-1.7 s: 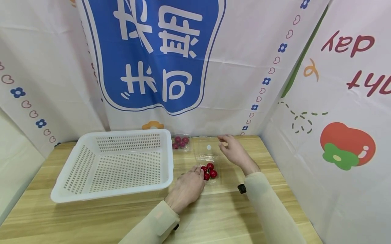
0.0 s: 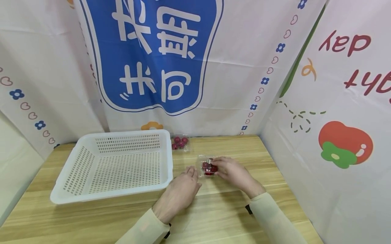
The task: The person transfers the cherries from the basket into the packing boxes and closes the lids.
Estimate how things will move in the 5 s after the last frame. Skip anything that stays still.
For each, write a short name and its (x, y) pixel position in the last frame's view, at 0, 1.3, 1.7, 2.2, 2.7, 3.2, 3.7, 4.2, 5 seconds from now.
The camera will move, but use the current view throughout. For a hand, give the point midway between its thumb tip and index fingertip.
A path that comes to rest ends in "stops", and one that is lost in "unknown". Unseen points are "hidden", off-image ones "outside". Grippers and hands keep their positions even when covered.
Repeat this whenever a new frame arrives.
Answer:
left hand: (194, 177) (200, 177) (201, 176) (196, 163) stops
right hand: (208, 168) (215, 164) (215, 167) (218, 163) stops

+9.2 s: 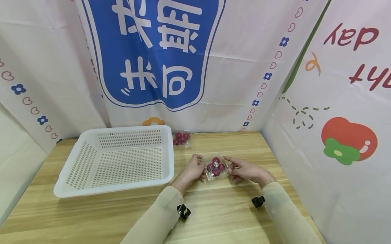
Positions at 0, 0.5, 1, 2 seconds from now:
clear plastic clamshell box of cherries: (216, 167) (217, 165) (217, 162) (215, 150)
left hand: (198, 160) (200, 164) (200, 162) (198, 149)
right hand: (222, 164) (222, 163) (222, 161) (224, 145)

